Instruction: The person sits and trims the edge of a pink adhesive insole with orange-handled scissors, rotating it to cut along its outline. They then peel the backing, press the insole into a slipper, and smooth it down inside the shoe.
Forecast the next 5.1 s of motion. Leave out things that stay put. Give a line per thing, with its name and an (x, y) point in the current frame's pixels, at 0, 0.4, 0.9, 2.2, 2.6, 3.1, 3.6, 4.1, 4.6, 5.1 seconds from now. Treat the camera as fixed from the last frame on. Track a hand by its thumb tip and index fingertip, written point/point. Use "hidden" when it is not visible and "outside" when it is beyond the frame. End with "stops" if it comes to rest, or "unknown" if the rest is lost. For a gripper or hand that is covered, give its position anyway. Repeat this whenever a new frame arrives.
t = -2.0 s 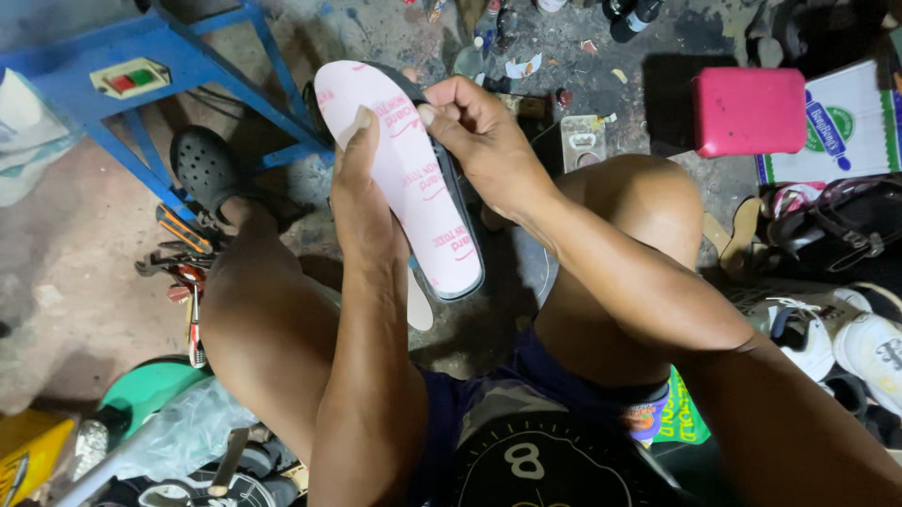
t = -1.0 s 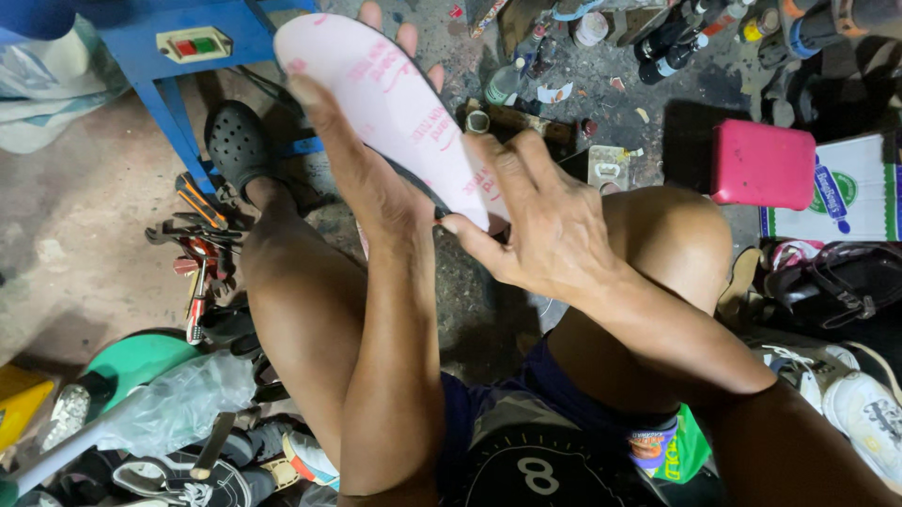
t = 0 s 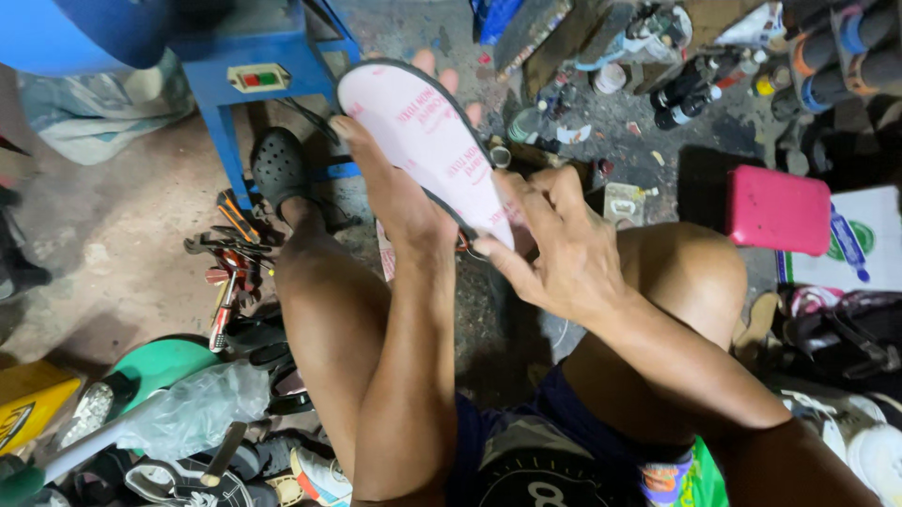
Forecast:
pink insole: (430, 152) (428, 157) (431, 152) (472, 86) (474, 91) (469, 90) (469, 96) (461, 116) (451, 112) (460, 101)
black rubber sole: (454, 120) (454, 136) (458, 131) (514, 67) (516, 75) (508, 71) (508, 70) (492, 91) (488, 99) (502, 91)
left hand: (334, 131)/(384, 64) (315, 137)/(359, 65) (318, 132)/(365, 57) (502, 158)/(518, 111) (505, 158)/(514, 109) (498, 161)/(506, 111) (502, 166)/(516, 124) (420, 116)/(434, 132) (424, 121)/(430, 114) (466, 157)/(457, 108)
right hand: (486, 243)/(503, 176) (514, 216)/(490, 190) (500, 228)/(484, 225) (533, 192)/(515, 167) (517, 202)/(514, 164) (513, 203)/(507, 169) (516, 203)/(509, 167) (506, 207)/(498, 177) (506, 204)/(494, 176) (515, 206)/(498, 166)

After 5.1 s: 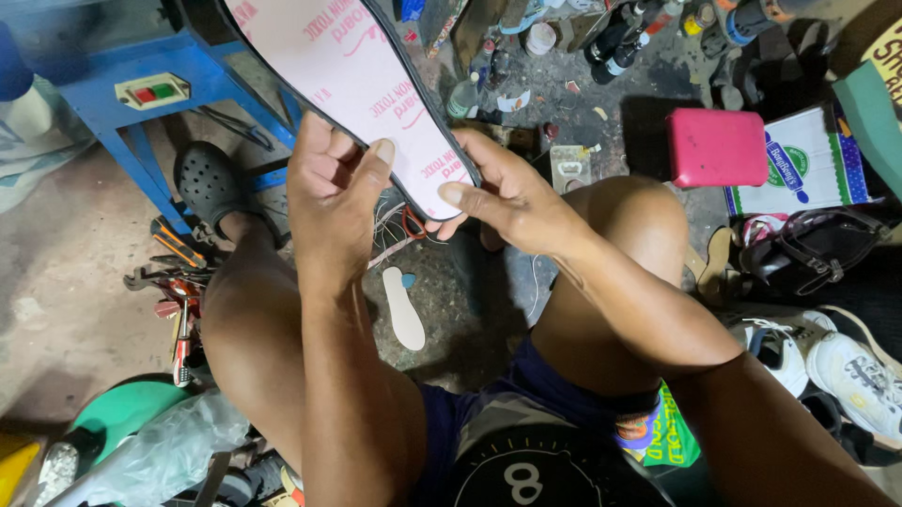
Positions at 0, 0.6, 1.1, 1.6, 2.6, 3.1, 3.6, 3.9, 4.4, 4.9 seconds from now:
pink insole: (366, 87) (373, 87) (360, 161) (396, 192) (403, 171) (387, 157) (161, 285) (129, 302) (169, 303) (179, 239)
black rubber sole: (409, 70) (416, 67) (386, 129) (423, 161) (431, 164) (407, 129) (403, 237) (433, 303) (442, 314) (442, 314)
green camouflage slipper: (330, 148) (330, 148) (330, 148) (330, 148) (330, 148) (330, 148) (330, 148) (330, 148) (330, 148) (345, 130)
left hand: (384, 146)/(365, 96) (402, 154)/(372, 91) (306, 118)/(278, 114) (356, 122)/(333, 127) (385, 135)/(370, 110) (383, 141)/(387, 121) (23, 265)/(132, 188) (38, 302)/(97, 239) (99, 331)/(130, 284) (198, 241)/(207, 251)
right hand: (447, 189)/(424, 150) (445, 164)/(422, 158) (434, 208)/(432, 214) (432, 201)/(413, 203) (429, 196)/(416, 153) (414, 172)/(418, 105) (420, 256)/(411, 236) (428, 320)/(435, 308) (355, 177)/(366, 183) (354, 156)/(355, 155)

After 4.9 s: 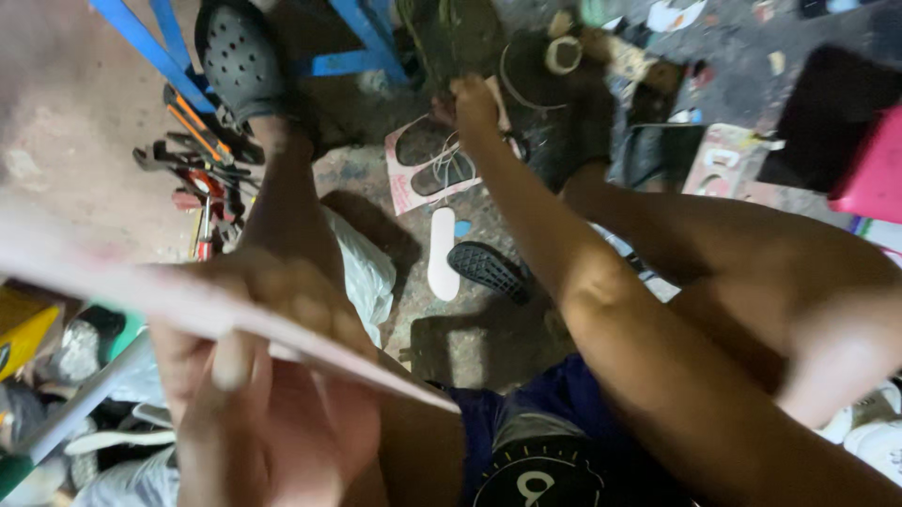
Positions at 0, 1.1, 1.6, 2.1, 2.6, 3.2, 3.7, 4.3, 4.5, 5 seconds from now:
pink insole: (211, 310) (400, 201) (403, 188) (506, 177) (614, 126) (664, 215) (578, 187) (596, 172) stops
green camouflage slipper: (454, 42) (702, 323) (616, 389) hidden (539, 254) (606, 299) (627, 301) (703, 371) (712, 403) (708, 382)
left hand: (243, 321)/(255, 322) (421, 163)/(456, 138) (423, 156)/(446, 159) (430, 158)/(447, 136) (433, 111)/(449, 122) (458, 130)/(478, 157) (497, 152)/(515, 146) (525, 172)/(548, 171) (530, 174)/(551, 161) (527, 178)/(553, 155)
right hand: (441, 54)/(441, 50) (647, 180)/(645, 159) (603, 203)/(598, 185) (547, 323)/(578, 267) (638, 179)/(637, 189) (709, 252)/(661, 150) (610, 203)/(633, 183) (614, 193)/(645, 166) (617, 198)/(647, 176) (622, 194)/(656, 172)

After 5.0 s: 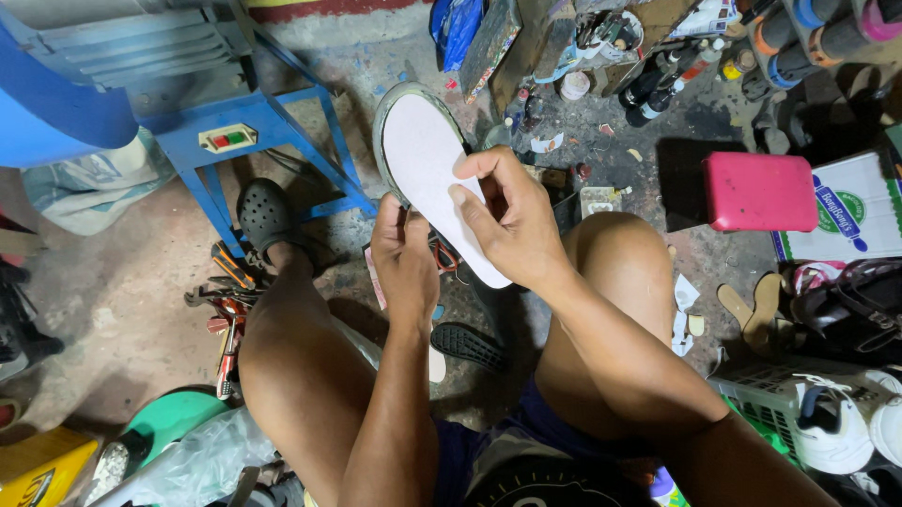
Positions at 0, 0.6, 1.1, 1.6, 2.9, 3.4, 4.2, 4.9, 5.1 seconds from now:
pink insole: (440, 186) (444, 185) (443, 185) (440, 181) (447, 191) (445, 188) (397, 183) (385, 171) (381, 172)
green camouflage slipper: (402, 172) (412, 178) (413, 182) (410, 181) (413, 180) (415, 184) (391, 185) (380, 172) (376, 173)
left hand: (419, 209)/(428, 193) (424, 208)/(434, 195) (424, 206)/(436, 202) (427, 210)/(430, 197) (408, 205)/(420, 190) (417, 199)/(428, 199) (363, 190)/(378, 204) (363, 191)/(372, 192) (358, 191)/(367, 191)
right hand: (459, 194)/(468, 177) (462, 190)/(473, 169) (457, 185)/(467, 163) (456, 186)/(468, 163) (479, 202)/(475, 175) (476, 200)/(473, 176) (483, 232)/(488, 224) (487, 230)/(485, 237) (488, 229)/(488, 238)

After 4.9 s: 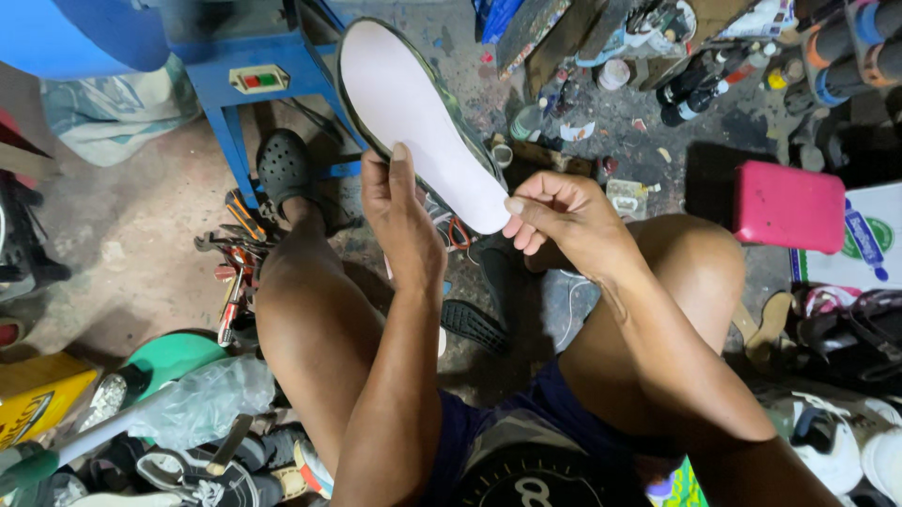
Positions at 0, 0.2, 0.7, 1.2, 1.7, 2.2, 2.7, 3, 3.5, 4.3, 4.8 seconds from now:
pink insole: (420, 130) (416, 130) (425, 123) (476, 130) (553, 120) (503, 184) (494, 200) (493, 210) (504, 214) (495, 224) (491, 231)
green camouflage slipper: (416, 130) (411, 130) (420, 127) (474, 114) (531, 97) (485, 189) (474, 203) (476, 214) (479, 221) (468, 188) (462, 189)
left hand: (396, 147)/(405, 150) (390, 146)/(399, 148) (402, 155)/(403, 132) (469, 167)/(468, 143) (445, 187)/(420, 133) (484, 193)/(458, 104) (453, 177)/(442, 119) (454, 166)/(443, 121) (461, 179)/(450, 142) (448, 174)/(428, 161) (433, 181)/(423, 165)
right hand: (515, 205)/(512, 212) (516, 204)/(515, 214) (447, 223)/(443, 193) (497, 141)/(488, 153) (546, 139)/(551, 115) (511, 200)/(498, 175) (509, 201)/(498, 192) (499, 196)/(504, 138) (497, 194)/(513, 123) (514, 206)/(516, 209) (510, 224)/(517, 226)

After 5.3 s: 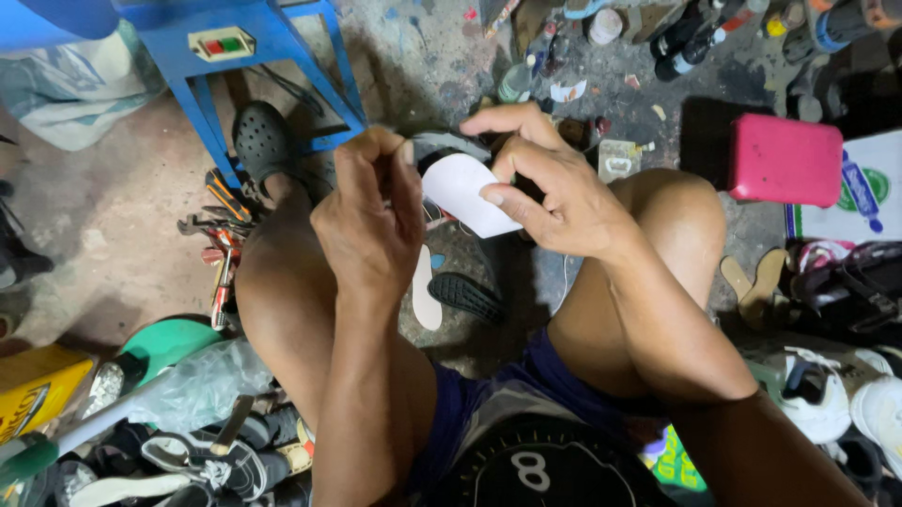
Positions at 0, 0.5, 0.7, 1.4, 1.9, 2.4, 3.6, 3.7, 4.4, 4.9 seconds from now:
pink insole: (468, 194) (477, 210) (477, 213) (477, 198) (481, 199) (486, 198) (470, 173) (477, 157) (500, 135) (499, 144)
green camouflage slipper: (444, 152) (458, 168) (456, 169) (465, 166) (470, 204) (473, 206) (451, 173) (454, 153) (471, 124) (469, 129)
left hand: (406, 149)/(389, 142) (436, 167)/(424, 140) (427, 166)/(418, 145) (434, 161)/(414, 149) (436, 157)/(417, 152) (441, 153)/(425, 145) (419, 143)/(374, 109) (409, 142)/(378, 125) (457, 177)/(457, 175) (452, 172)/(452, 178)
right hand: (489, 195)/(508, 189) (502, 209)/(512, 201) (500, 211)/(512, 203) (485, 192)/(503, 185) (486, 177)/(501, 172) (486, 180)/(500, 174) (490, 155)/(498, 148) (499, 136)/(507, 129) (511, 125)/(525, 132) (518, 127)/(511, 133)

